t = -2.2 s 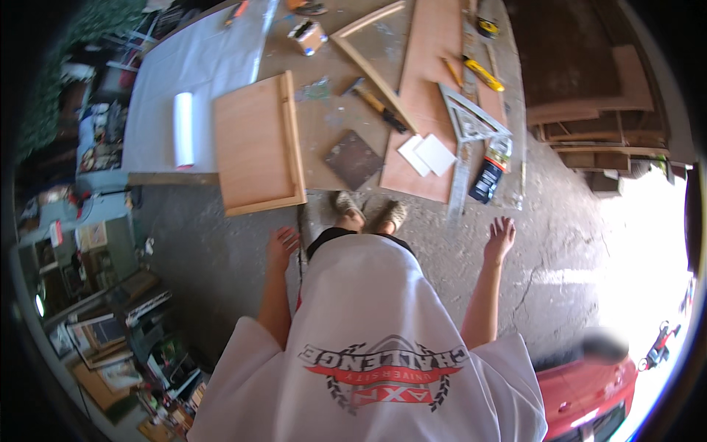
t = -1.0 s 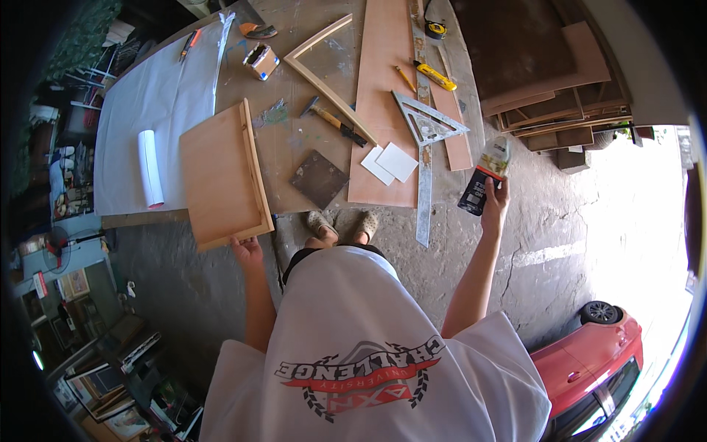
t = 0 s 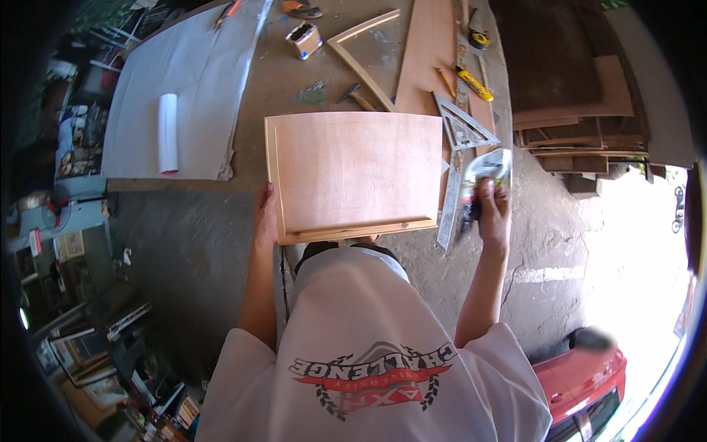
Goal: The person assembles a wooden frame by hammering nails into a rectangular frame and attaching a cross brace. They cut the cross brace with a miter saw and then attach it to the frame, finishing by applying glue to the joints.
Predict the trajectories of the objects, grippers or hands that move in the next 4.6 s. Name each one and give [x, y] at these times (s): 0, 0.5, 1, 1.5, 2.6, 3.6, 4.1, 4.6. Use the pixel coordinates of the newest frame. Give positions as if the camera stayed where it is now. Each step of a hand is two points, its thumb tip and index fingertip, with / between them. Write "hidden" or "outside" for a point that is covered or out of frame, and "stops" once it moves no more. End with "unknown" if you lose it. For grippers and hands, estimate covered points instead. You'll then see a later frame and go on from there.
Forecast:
plywood panel with wooden edge strips: [353, 175] [366, 168] [328, 166] [310, 153] [310, 148] [294, 153] [288, 148] [309, 151]
black and silver glue pouch: [482, 186] [416, 142] [328, 91] [294, 75] [334, 107] [286, 81] [308, 71] [381, 67]
left hand: [270, 186]/[279, 182] [289, 187]/[296, 193] [265, 198]/[272, 198] [253, 196]/[258, 193] [252, 190]/[259, 190] [249, 201]/[257, 196] [238, 197]/[245, 190] [234, 195]/[244, 190]
right hand: [486, 177]/[472, 187] [405, 116]/[413, 113] [295, 78]/[313, 61] [261, 70]/[290, 66] [294, 74]/[312, 80] [245, 78]/[271, 74] [268, 70]/[297, 61] [344, 62]/[373, 58]

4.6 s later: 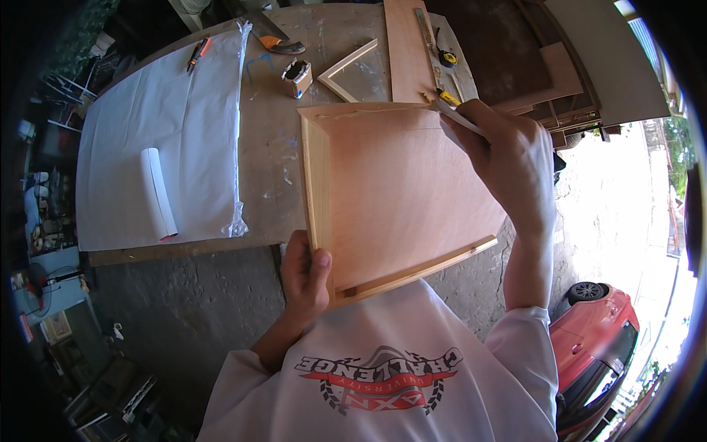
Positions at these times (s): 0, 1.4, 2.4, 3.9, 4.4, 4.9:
plywood panel with wooden edge strips: [403, 197] [460, 196] [444, 194] [436, 188] [433, 167] [430, 156]
black and silver glue pouch: [460, 123] [554, 147] [578, 157] [567, 193] [559, 195] [560, 211]
left hand: [324, 251]/[324, 245] [370, 256]/[358, 218] [327, 258]/[318, 219] [299, 264]/[294, 222] [286, 253]/[293, 214] [276, 248]/[285, 207]
right hand: [446, 122]/[461, 118] [556, 148]/[560, 144] [579, 154]/[582, 153] [569, 191]/[572, 190] [560, 196]/[565, 196] [559, 207]/[560, 207]

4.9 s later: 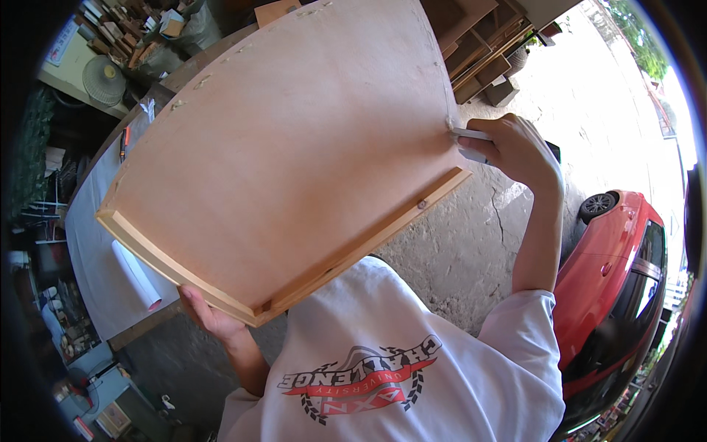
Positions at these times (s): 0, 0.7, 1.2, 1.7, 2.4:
plywood panel with wooden edge strips: [296, 155] [295, 145] [295, 141] [167, 162] [190, 292]
black and silver glue pouch: [473, 141] [488, 151] [490, 158] [490, 159] [405, 113]
left hand: [181, 293]/[185, 257] [178, 293]/[178, 256] [175, 292]/[173, 255] [150, 293]/[153, 269] [181, 385]/[182, 367]
right hand: [466, 137]/[475, 136] [480, 146]/[487, 149] [483, 157]/[489, 151] [478, 151]/[482, 147] [394, 91]/[403, 88]

